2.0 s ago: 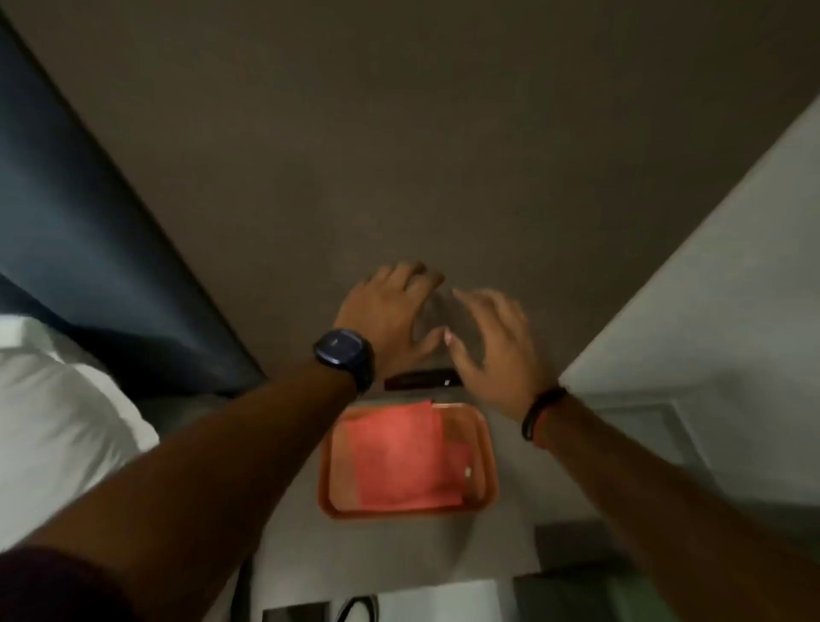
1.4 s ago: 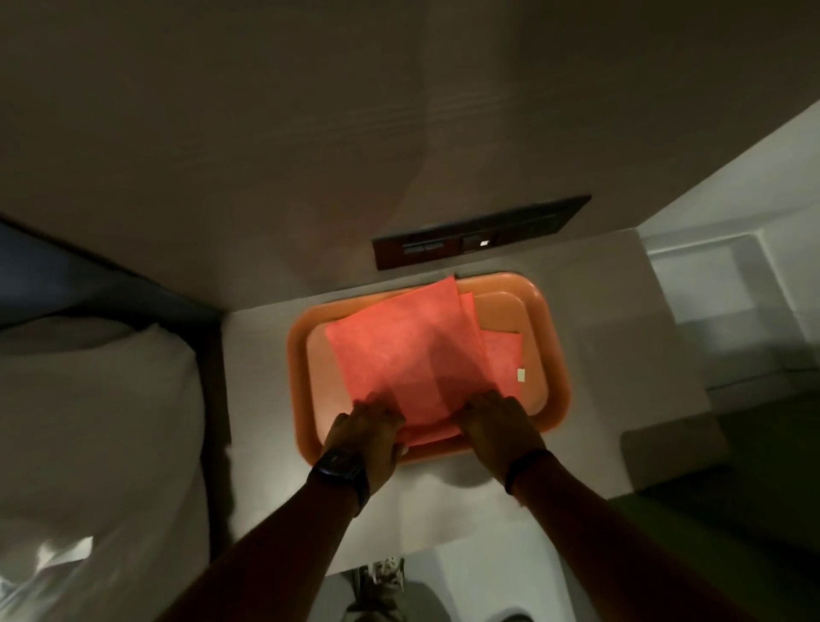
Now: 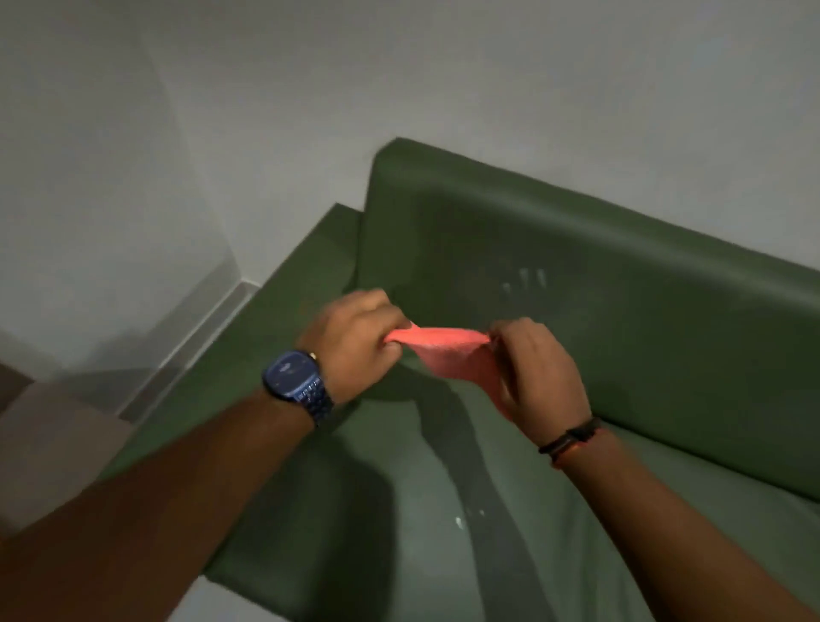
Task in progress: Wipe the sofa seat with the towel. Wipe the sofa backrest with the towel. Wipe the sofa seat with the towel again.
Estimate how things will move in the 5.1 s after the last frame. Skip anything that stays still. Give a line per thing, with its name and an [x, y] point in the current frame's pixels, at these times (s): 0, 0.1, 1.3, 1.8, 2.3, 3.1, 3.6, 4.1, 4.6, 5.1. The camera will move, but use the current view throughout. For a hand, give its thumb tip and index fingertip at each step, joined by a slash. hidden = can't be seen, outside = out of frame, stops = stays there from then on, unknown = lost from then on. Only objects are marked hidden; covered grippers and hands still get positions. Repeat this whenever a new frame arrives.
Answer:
coral red towel: [456, 357] [461, 377] [466, 513] [478, 489] [491, 462] [555, 297] [543, 297] [544, 319] [749, 487] [808, 598]
left hand: [389, 336]/[400, 333] [424, 396]/[432, 394] [397, 578]/[381, 463] [482, 562]/[451, 560] [466, 441]/[474, 428] [485, 321]/[500, 230] [516, 281]/[501, 249] [526, 288]/[538, 282] [731, 450]/[745, 446] outside
right hand: [499, 352]/[491, 338] [525, 417]/[510, 395] [421, 526]/[444, 483] unknown

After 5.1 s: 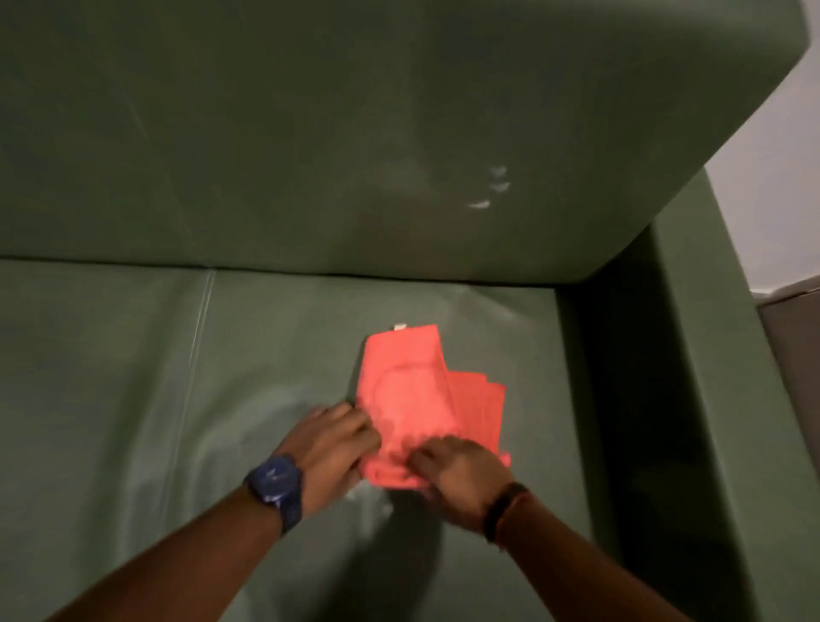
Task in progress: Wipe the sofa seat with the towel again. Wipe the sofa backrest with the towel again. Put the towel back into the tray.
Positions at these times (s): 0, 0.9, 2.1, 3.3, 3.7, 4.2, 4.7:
coral red towel: [423, 405] [385, 493] [464, 229] [496, 183] [423, 186] outside hidden
left hand: [355, 490]/[370, 452] [308, 548]/[288, 417] [423, 201]/[407, 200] [400, 202]/[379, 47] [327, 147]/[338, 141] outside unknown
right hand: [417, 489]/[406, 459] [340, 538]/[353, 468] [505, 209]/[529, 194] [437, 174]/[525, 161] [431, 176]/[489, 117] outside unknown

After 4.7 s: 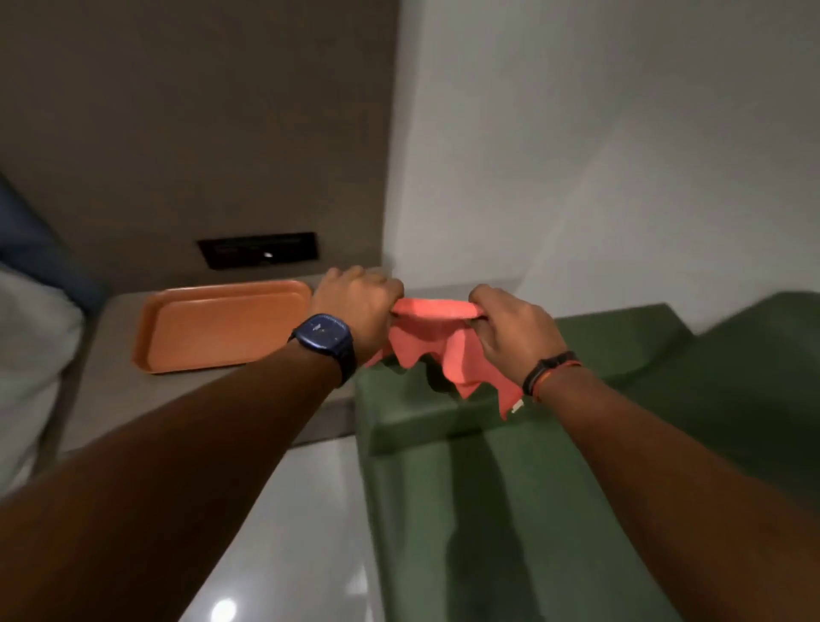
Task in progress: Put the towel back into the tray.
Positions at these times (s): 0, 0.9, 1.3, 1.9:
coral red towel: [443, 346] [230, 272] [229, 310] [240, 308]
left hand: [393, 308]/[392, 298] [192, 292]/[203, 287] [235, 328]/[230, 282] [255, 310]/[245, 272]
right hand: [480, 317]/[478, 307] [253, 287]/[251, 287] [233, 329]/[236, 303] [254, 255]/[266, 246]

